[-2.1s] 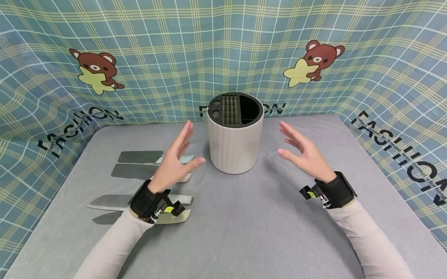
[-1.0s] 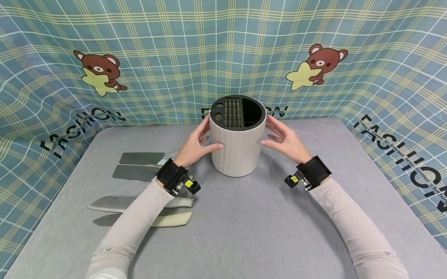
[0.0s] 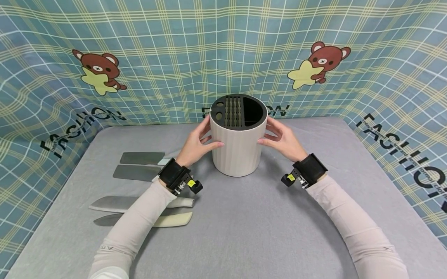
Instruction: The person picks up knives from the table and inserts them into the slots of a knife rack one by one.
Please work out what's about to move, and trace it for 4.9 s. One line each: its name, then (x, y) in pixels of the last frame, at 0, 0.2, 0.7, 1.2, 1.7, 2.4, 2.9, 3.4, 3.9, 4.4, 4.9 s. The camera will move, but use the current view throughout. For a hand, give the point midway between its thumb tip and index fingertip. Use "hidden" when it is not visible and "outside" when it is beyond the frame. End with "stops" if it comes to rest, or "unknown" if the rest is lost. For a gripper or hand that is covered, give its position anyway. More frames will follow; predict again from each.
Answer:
white ribbed cylindrical knife rack: (237, 136) (238, 136) (239, 141) (240, 148) (241, 158) (241, 165) (240, 167) stops
left hand: (216, 127) (217, 127) (218, 130) (218, 138) (216, 149) (217, 157) (215, 160) (215, 161) (195, 137) (186, 155) (185, 162)
right hand: (261, 128) (262, 128) (264, 132) (267, 140) (268, 150) (269, 157) (268, 159) stops

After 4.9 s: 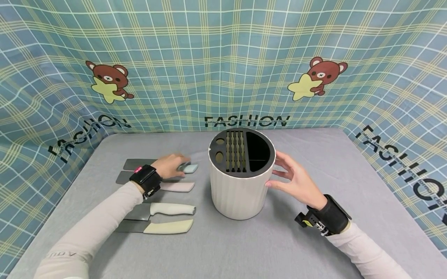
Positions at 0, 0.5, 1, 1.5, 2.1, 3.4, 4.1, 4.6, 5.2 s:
knife with light blue handle: (154, 164) (158, 165) (159, 165) (158, 162) (164, 148) (185, 163) (201, 182) (217, 186) (224, 191)
left hand: (188, 169) (189, 172) (188, 170) (185, 158) (178, 140) (180, 130) (196, 145) (211, 148) (220, 152)
right hand: (269, 168) (269, 168) (269, 168) (269, 167) (269, 168) (270, 168) (284, 150) (236, 160) (216, 177)

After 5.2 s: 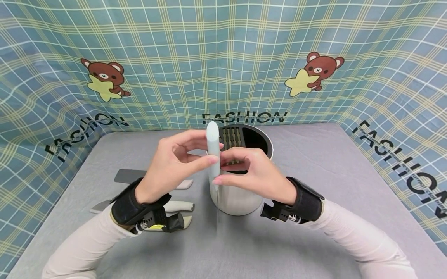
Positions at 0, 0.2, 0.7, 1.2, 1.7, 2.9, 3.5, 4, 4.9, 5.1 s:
knife with light blue handle: (216, 184) (216, 184) (217, 184) (221, 180) (230, 173) (284, 136) (297, 123) (292, 119) (272, 108) (267, 109)
left hand: (216, 148) (218, 149) (219, 149) (204, 133) (209, 140) stops
right hand: (214, 173) (214, 175) (217, 175) (222, 171) (233, 162) (303, 123) (316, 112) (312, 109) (289, 94) (281, 96)

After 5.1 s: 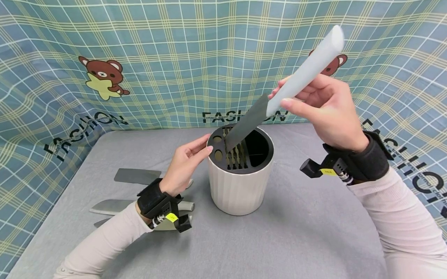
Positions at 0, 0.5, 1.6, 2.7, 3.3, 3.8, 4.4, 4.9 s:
knife with light blue handle: (268, 108) (248, 115) (231, 141) (227, 147) stops
left hand: (210, 141) (208, 142) (210, 141) (210, 141) (208, 143) (198, 141) (181, 177) (178, 187)
right hand: (283, 94) (255, 104) (236, 130) (238, 130) (267, 131) (267, 136) stops

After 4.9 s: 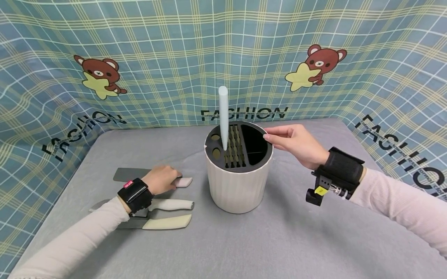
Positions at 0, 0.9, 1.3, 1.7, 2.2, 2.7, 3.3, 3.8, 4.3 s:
knife with pale pink handle: (155, 179) (150, 169) (157, 166) (163, 167) (177, 174) (204, 186) (218, 194) (224, 196) (224, 197)
left hand: (177, 186) (171, 159) (167, 151) (164, 142) (172, 145) (195, 153) (212, 157) stops
right hand: (266, 134) (265, 133) (266, 134) (266, 134) (266, 134) (265, 133) (245, 129) (217, 168) (213, 178)

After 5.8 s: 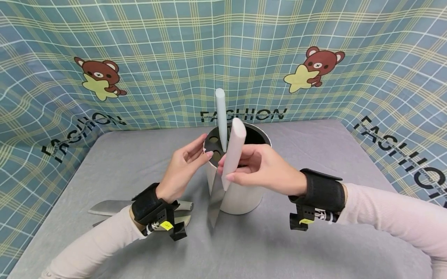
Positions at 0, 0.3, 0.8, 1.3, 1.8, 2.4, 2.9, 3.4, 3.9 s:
knife with pale pink handle: (225, 184) (234, 178) (263, 153) (293, 132) (309, 121) (299, 119) (283, 118) (248, 142) (237, 156)
right hand: (225, 172) (238, 164) (276, 139) (312, 117) (331, 107) (320, 105) (299, 104) (256, 131) (242, 148)

